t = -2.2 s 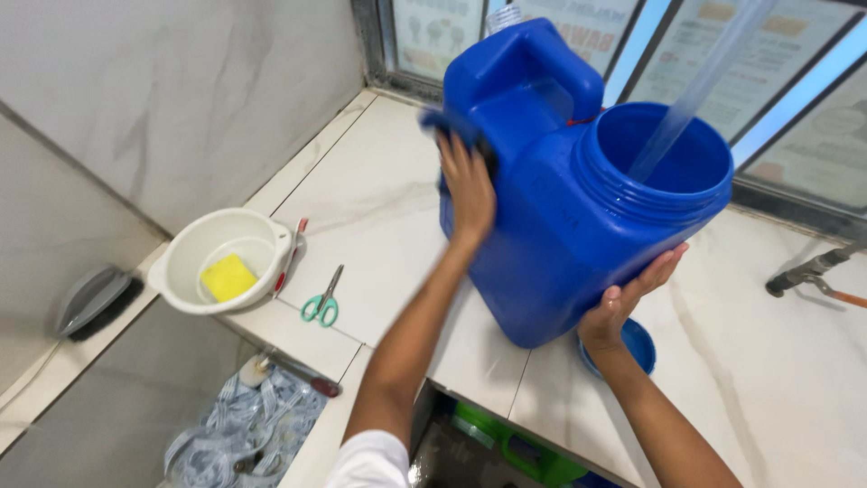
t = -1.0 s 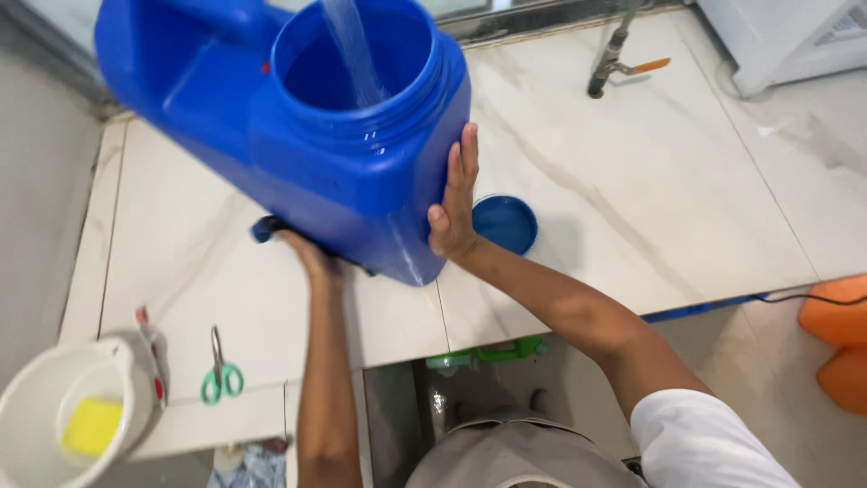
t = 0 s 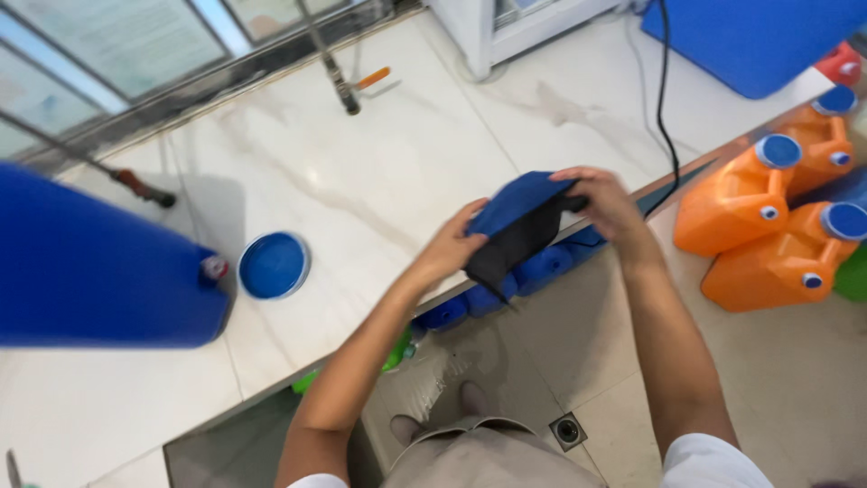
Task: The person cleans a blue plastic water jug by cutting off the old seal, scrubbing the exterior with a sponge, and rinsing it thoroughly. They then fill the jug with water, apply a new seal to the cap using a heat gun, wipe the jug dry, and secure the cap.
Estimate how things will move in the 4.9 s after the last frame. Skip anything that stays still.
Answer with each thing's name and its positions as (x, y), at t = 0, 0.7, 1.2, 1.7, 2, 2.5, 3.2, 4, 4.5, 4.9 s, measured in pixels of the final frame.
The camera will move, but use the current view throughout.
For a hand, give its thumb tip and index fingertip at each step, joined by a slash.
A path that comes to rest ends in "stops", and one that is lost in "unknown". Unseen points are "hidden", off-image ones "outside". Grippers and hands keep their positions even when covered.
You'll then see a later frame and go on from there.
blue and black cloth: (519, 228) (586, 124) (484, 195) (296, 258) (338, 170) (205, 179) (450, 102) (399, 157) (310, 291) (234, 353)
round blue jug cap: (272, 266) (272, 266) (270, 256) (286, 264) (256, 274) (229, 234) (259, 195) (262, 168) (333, 173) (295, 207)
left hand: (489, 234)/(494, 201) (353, 261)/(309, 236) (317, 262)/(244, 241) (326, 282)/(256, 237) (286, 290)/(243, 258) (260, 258)/(222, 241) (288, 214)/(234, 200) (303, 183)/(235, 176) (379, 189)/(328, 145) (308, 280)/(278, 253)
right hand: (572, 194)/(555, 182) (548, 110)/(563, 85) (449, 211)/(447, 181) (292, 297)/(287, 258) (301, 172)/(315, 140) (178, 207)/(154, 192) (415, 97)/(434, 66) (360, 174)/(361, 148) (299, 337)/(270, 308) (230, 389)/(204, 372)

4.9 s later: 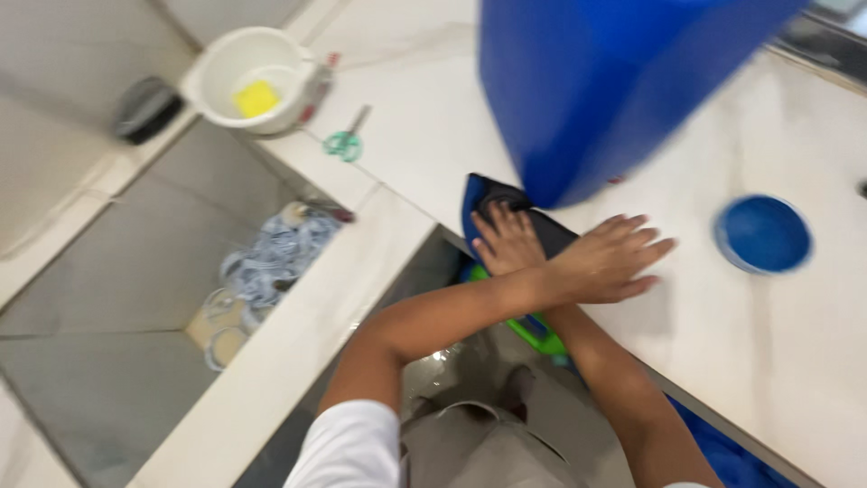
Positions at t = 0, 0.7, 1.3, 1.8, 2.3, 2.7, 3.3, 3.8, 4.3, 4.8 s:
blue and black cloth: (508, 228) (485, 50) (394, 24) (404, 82) (460, 178) (388, 247) (265, 362) outside (87, 475) (34, 433)
teal-handled scissors: (348, 138) (372, 136) (276, 193) (301, 154) (376, 174) stops
white plastic basin with yellow sponge: (252, 81) (252, 81) (278, 118) (280, 97) (283, 75) stops
red and white toothbrush: (320, 89) (320, 89) (320, 89) (320, 89) (319, 108) (313, 115) stops
long bottle brush with dark red handle: (320, 211) (320, 211) (320, 211) (320, 211) (320, 211) (320, 211) (320, 211) (247, 302) (277, 314) (284, 259)
left hand: (658, 280)/(677, 237) (379, 161)/(378, 143) (255, 166)/(257, 177) (266, 132)/(267, 146) (315, 108)/(332, 115) (319, 277)/(324, 267) (227, 402)/(237, 367) outside (103, 432)/(50, 447) (23, 400)/(7, 404)
right hand: (478, 244)/(478, 212) (469, 26)/(499, 19) (355, 27)/outside (367, 96)/(383, 65) (429, 189)/(429, 163) (357, 275)/(375, 239) (234, 369)/(252, 349) (210, 337)/(209, 337) (295, 344)/(290, 346) (292, 272)/(296, 270)

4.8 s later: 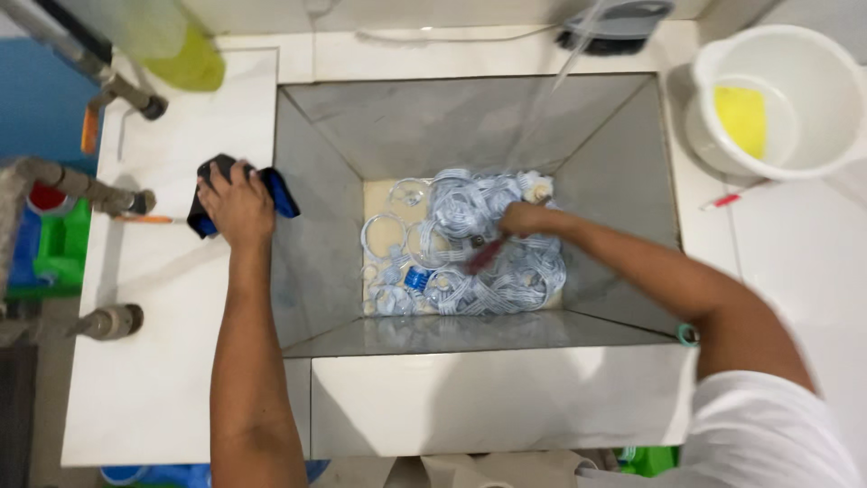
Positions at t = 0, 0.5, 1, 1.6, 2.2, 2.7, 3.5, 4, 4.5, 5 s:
blue and black cloth: (241, 197) (497, 163) (570, 157) (560, 144) (582, 138) (577, 185) (725, 410) hidden outside outside
teal-handled scissors: (688, 333) (698, 318) (802, 251) stops
long bottle brush with dark red handle: (509, 228) outside stops
left hand: (257, 164)/(241, 152) (468, 111)/(461, 106) (522, 100)/(516, 108) (512, 70)/(507, 69) (463, 89)/(487, 99) (507, 133)/(523, 157) (585, 227)/(578, 201) (840, 425)/(815, 409) (798, 332)/(785, 331) (770, 377)/(794, 338)
right hand: (503, 244)/(504, 241) (698, 302)/(724, 298) (674, 188)/(670, 177) (510, 23)/(489, 41) (561, 95)/(541, 74) (482, 132)/(483, 150) (615, 250)/(625, 257) outside (790, 482)/outside (724, 449)/(774, 438)

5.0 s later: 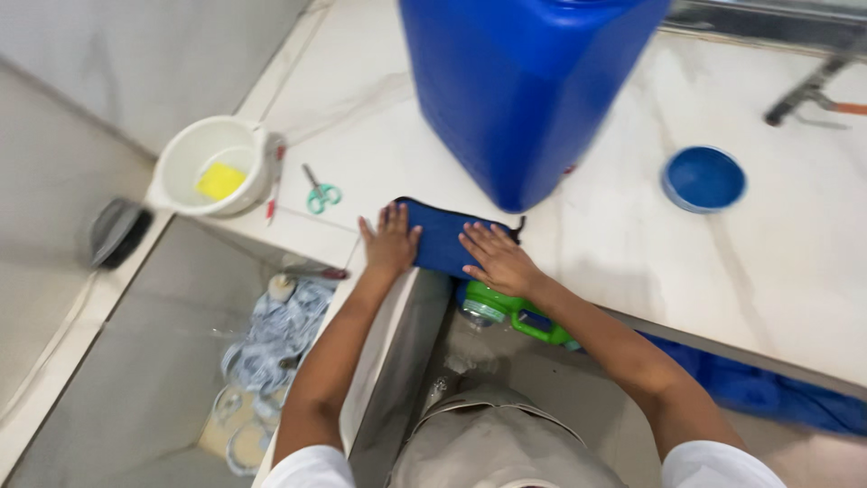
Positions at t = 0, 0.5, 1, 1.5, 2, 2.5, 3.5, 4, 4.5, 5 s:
blue and black cloth: (447, 240) (481, 233) stops
round blue jug cap: (703, 179) (701, 181) (589, 208) (352, 221) outside outside outside outside outside outside
left hand: (423, 221)/(403, 198) (579, 205)/(591, 223) (530, 185)/(584, 196) (296, 234)/(337, 201) outside outside outside outside outside outside
right hand: (467, 267)/(466, 235) (695, 215)/(694, 212) (619, 122)/(612, 118) (526, 54)/(514, 31) (558, 64)/(562, 55) (540, 70)/(553, 25) (539, 81)/(547, 37) (559, 99)/(578, 58) outside outside

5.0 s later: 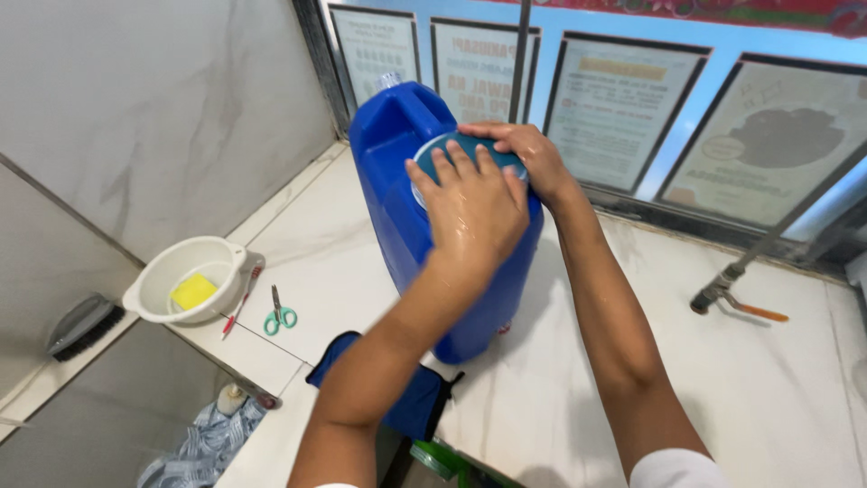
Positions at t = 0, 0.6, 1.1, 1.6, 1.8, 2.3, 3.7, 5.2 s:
left hand: (504, 173)/(467, 145) (533, 197)/(497, 155) (518, 204)/(488, 157) (523, 188)/(491, 161) (522, 198)/(495, 169) (445, 192)/(458, 169) (511, 196)/(473, 164) (379, 154)/(378, 126)
right hand: (502, 149)/(463, 132) (506, 155)/(475, 136) (492, 132)/(461, 128) (510, 164)/(471, 136) (510, 170)/(474, 139) (441, 42)/(465, 72) (476, 19)/(494, 51) (508, 121)/(484, 128)

